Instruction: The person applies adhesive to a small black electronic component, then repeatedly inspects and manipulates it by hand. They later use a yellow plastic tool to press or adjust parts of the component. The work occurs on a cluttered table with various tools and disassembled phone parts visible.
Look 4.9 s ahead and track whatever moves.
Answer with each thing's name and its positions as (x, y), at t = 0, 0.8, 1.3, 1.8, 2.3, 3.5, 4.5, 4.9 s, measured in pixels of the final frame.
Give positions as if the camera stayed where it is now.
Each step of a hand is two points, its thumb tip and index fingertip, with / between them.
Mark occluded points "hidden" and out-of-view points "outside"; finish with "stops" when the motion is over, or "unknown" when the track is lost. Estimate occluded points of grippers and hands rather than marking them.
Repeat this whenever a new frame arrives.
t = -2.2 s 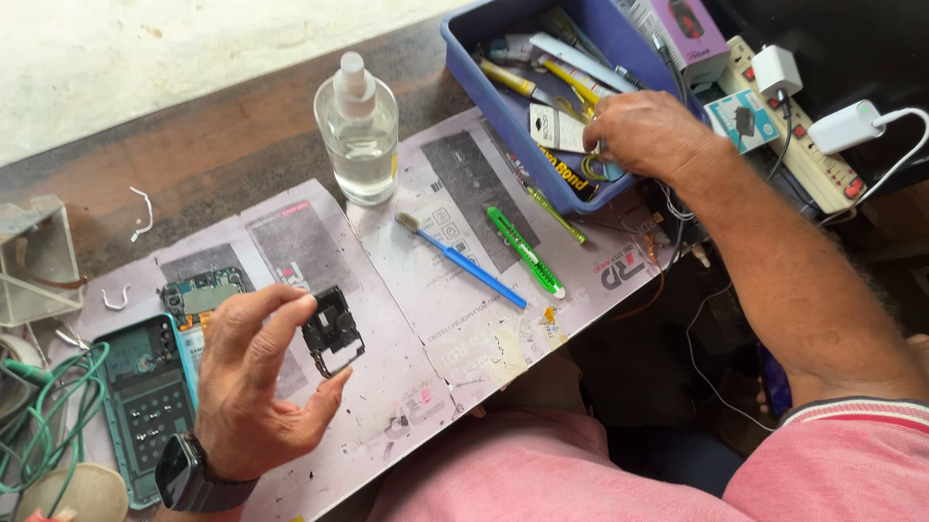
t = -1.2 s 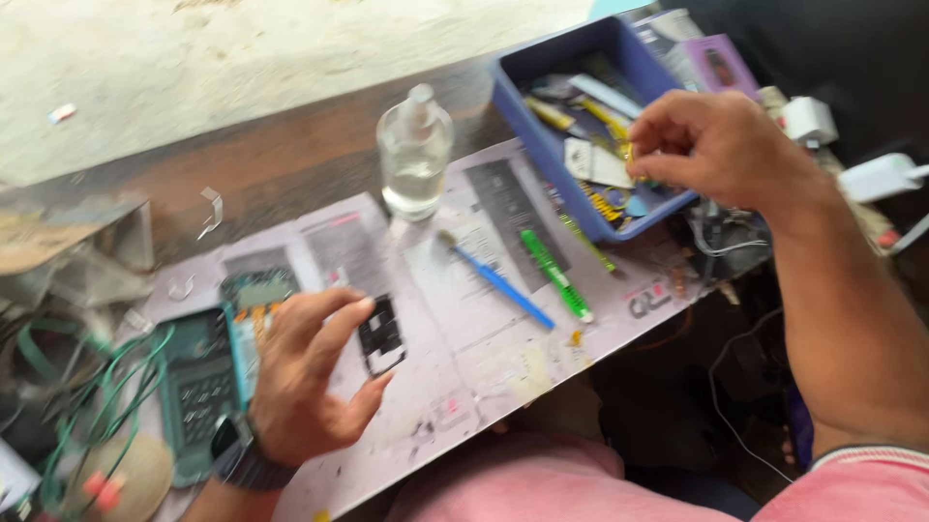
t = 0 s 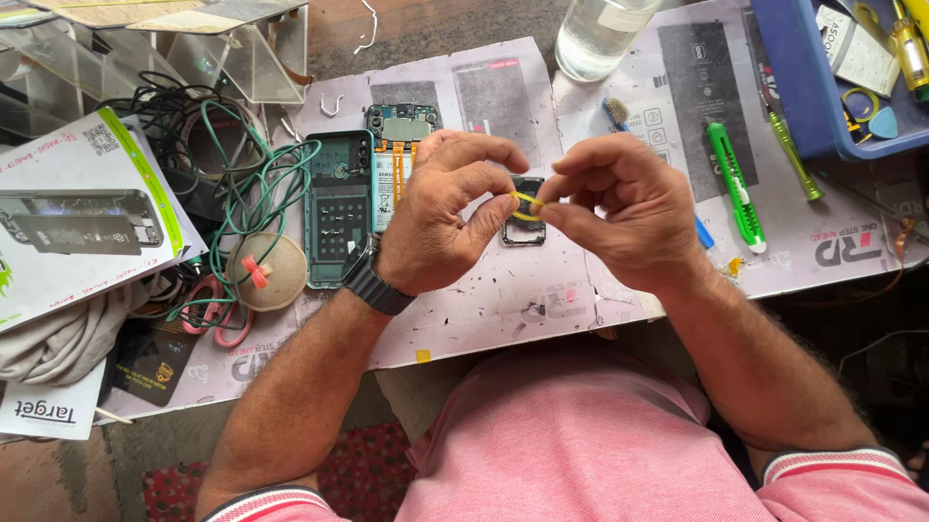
black plastic phone frame component: (524, 216) (524, 216) (524, 216) (532, 230) (522, 195) (502, 140) stops
yellow rubber band: (527, 206) (596, 201) (567, 183) (552, 197) (576, 174) (551, 171) stops
left hand: (523, 207)/(515, 203) (517, 252)/(535, 154) (515, 251)/(535, 152) (522, 251)/(555, 162) (498, 185)/(502, 163) (470, 153)/(458, 136) (475, 159)/(464, 117) (475, 158)/(463, 118)
right hand: (550, 214)/(563, 167) (587, 199)/(582, 196) (559, 192)/(561, 171) (546, 197)/(546, 175) (565, 183)/(571, 156) (543, 177)/(543, 151) stops

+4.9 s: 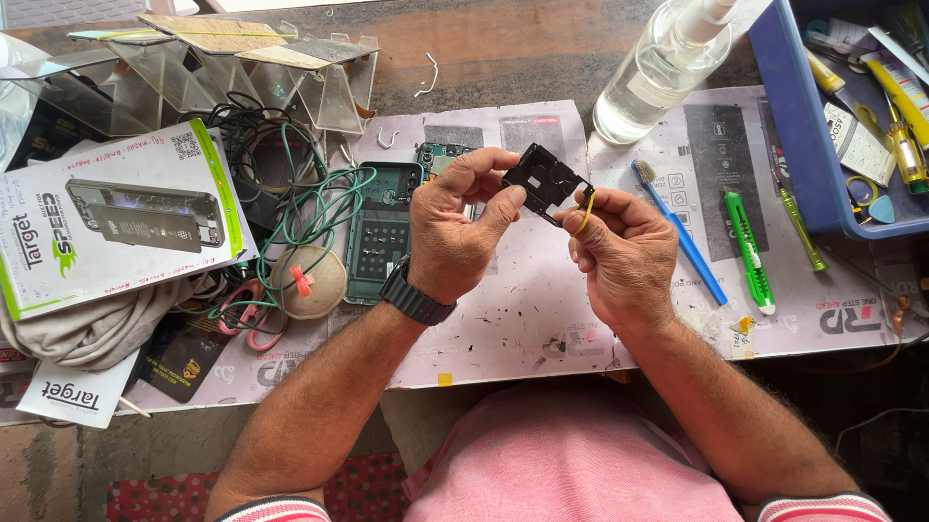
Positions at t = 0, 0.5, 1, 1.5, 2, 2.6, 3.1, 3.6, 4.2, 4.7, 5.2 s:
black plastic phone frame component: (546, 183) (544, 184) (542, 185) (547, 206) (547, 215) (549, 230) (549, 234) (543, 243) (540, 252) stops
yellow rubber band: (586, 215) (585, 214) (586, 214) (599, 233) (607, 220) (603, 215) (602, 216) (609, 212) (582, 226) stops
left hand: (521, 196)/(515, 160) (519, 197)/(513, 162) (517, 197)/(512, 161) (523, 208)/(518, 188) (532, 214)/(527, 198) (535, 223)/(531, 220) (537, 224)/(531, 226) (530, 222)/(527, 237) (534, 229)/(526, 243) stops
right hand: (578, 218)/(581, 198) (577, 218)/(579, 199) (580, 218)/(579, 200) (583, 236)/(598, 212) (584, 226)/(604, 205) (590, 224)/(604, 202) (590, 224)/(603, 204) (609, 217)/(602, 203) (581, 236)/(582, 212) stops

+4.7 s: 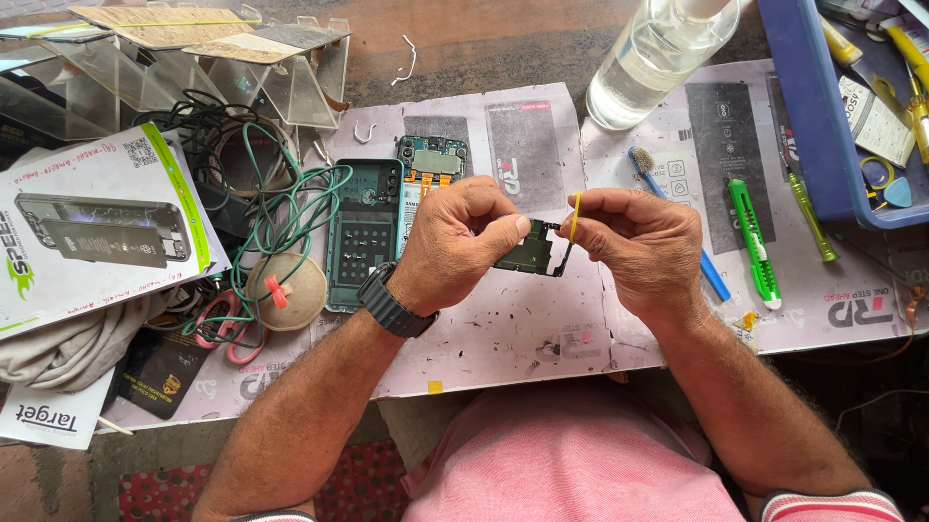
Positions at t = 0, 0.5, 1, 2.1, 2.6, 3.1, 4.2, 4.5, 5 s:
black plastic phone frame component: (531, 246) (533, 247) (533, 249) (525, 223) (526, 209) (538, 247) (527, 227) (533, 235) (537, 249)
yellow rubber band: (575, 218) (575, 219) (572, 220) (577, 212) (578, 213) (572, 220) (557, 223) (552, 224) (544, 235)
left hand: (524, 227)/(518, 238) (525, 228)/(519, 239) (526, 228)/(519, 237) (521, 209)/(489, 191) (515, 210)/(502, 172) (536, 235)/(534, 209) (522, 215)/(519, 188) (532, 226)/(531, 201) (541, 240)/(542, 219)
right hand: (574, 227)/(576, 202) (573, 230)/(575, 205) (572, 231)/(574, 204) (574, 225)/(575, 200) (572, 231)/(580, 194) (567, 251)/(580, 194) (544, 270)/(559, 188) (540, 272)/(553, 188) (534, 279)/(542, 201)

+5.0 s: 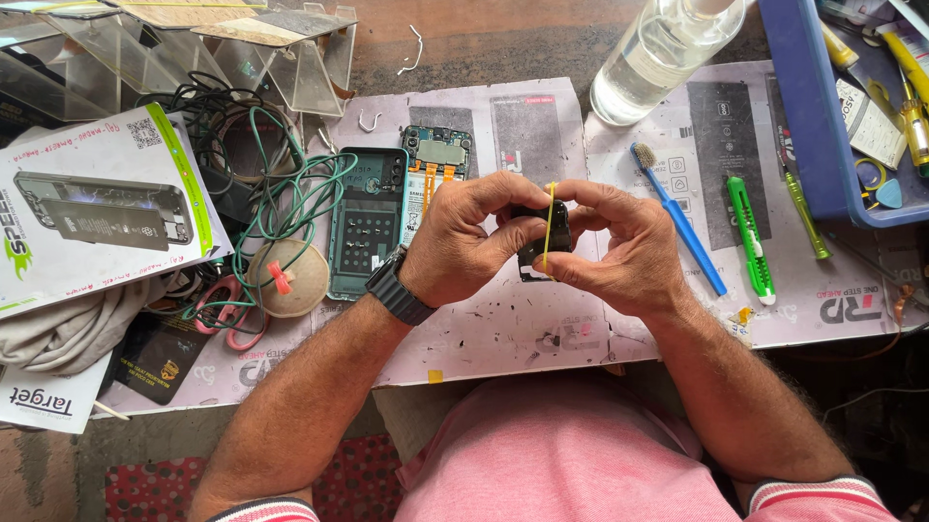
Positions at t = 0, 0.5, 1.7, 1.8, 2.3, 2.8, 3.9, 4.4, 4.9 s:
black plastic phone frame component: (541, 239) (541, 240) (532, 198) (537, 197) (561, 196) (547, 197) (546, 211) stops
yellow rubber band: (549, 226) (546, 236) (538, 195) (541, 196) (559, 199) (552, 209) (551, 221) stops
left hand: (546, 230)/(547, 209) (543, 231)/(555, 196) (511, 191)/(504, 158) (513, 190)/(506, 160) (501, 195)/(522, 163) (514, 197)/(515, 167) (521, 208)/(520, 183) stops
right hand: (538, 269)/(548, 192) (542, 261)/(548, 197) (558, 233)/(565, 220) (558, 241)/(568, 205) (583, 215)/(600, 195) (575, 248)/(597, 187) (581, 248)/(595, 202) (582, 250)/(592, 221) (586, 251)/(593, 220)

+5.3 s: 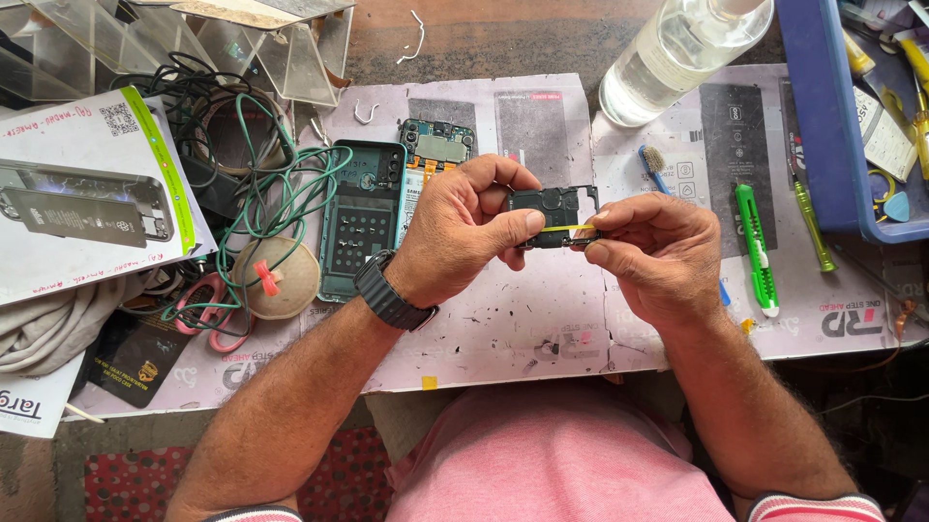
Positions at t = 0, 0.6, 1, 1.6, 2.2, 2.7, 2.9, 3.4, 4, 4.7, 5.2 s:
right hand: (596, 254)/(604, 222) (598, 254)/(604, 222) (598, 253)/(607, 221) (591, 251)/(605, 219) (594, 251)/(604, 219) (589, 252)/(601, 214) (587, 251)/(600, 216) (585, 250)/(601, 217) (586, 245)/(602, 209) (594, 248)/(603, 221) (595, 244)/(604, 198)

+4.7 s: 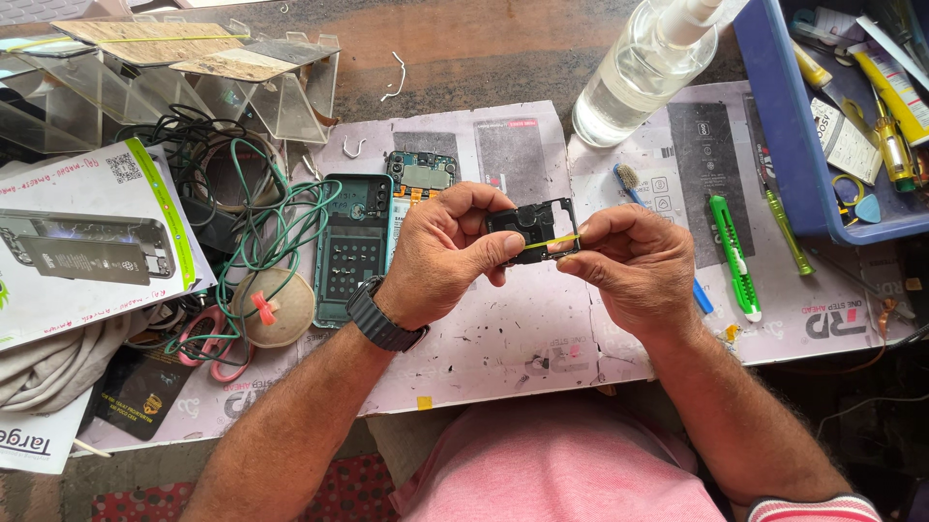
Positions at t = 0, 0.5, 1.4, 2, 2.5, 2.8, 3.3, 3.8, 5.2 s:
black plastic phone frame component: (534, 232) (531, 228) (552, 208) (553, 211) (532, 229) (526, 240) (539, 243) (530, 259) (526, 263)
yellow rubber band: (549, 242) (547, 235) (549, 218) (549, 223) (542, 242) (537, 230) (544, 234) (544, 250) (526, 255)
left hand: (516, 242)/(513, 214) (513, 235)/(515, 207) (509, 245)/(503, 220) (510, 246)/(504, 222) (520, 251)/(514, 215) (507, 244)/(498, 233) (496, 260)/(516, 210) (542, 285)/(548, 208) (536, 277)/(537, 244)
right hand: (575, 264)/(583, 238) (575, 260)/(581, 216) (586, 246)/(591, 211) (584, 248)/(590, 215) (560, 263)/(585, 220) (569, 258)/(591, 213) (578, 256)/(593, 217) (569, 264)/(576, 234) (577, 251)/(575, 238)

